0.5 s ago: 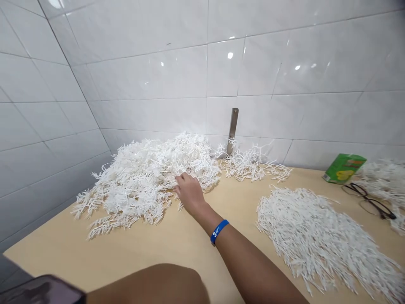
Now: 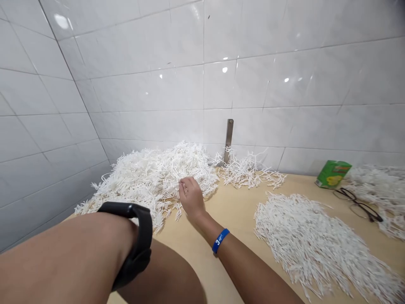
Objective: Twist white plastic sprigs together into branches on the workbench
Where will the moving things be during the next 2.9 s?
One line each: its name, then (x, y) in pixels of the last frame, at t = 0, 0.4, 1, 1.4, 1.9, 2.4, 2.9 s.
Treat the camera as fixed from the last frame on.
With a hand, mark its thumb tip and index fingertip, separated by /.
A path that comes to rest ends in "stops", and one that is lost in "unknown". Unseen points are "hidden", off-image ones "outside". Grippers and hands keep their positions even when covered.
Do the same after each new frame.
white plastic sprig: (178, 198) (197, 169) (224, 175) (224, 222) (222, 218) (227, 224) (230, 227)
right hand: (182, 183)/(178, 183) (198, 143)/(195, 144) (238, 142)/(236, 146) (234, 221)/(231, 224) (232, 223)/(230, 208) (233, 221)/(234, 218) (234, 223)/(233, 221)

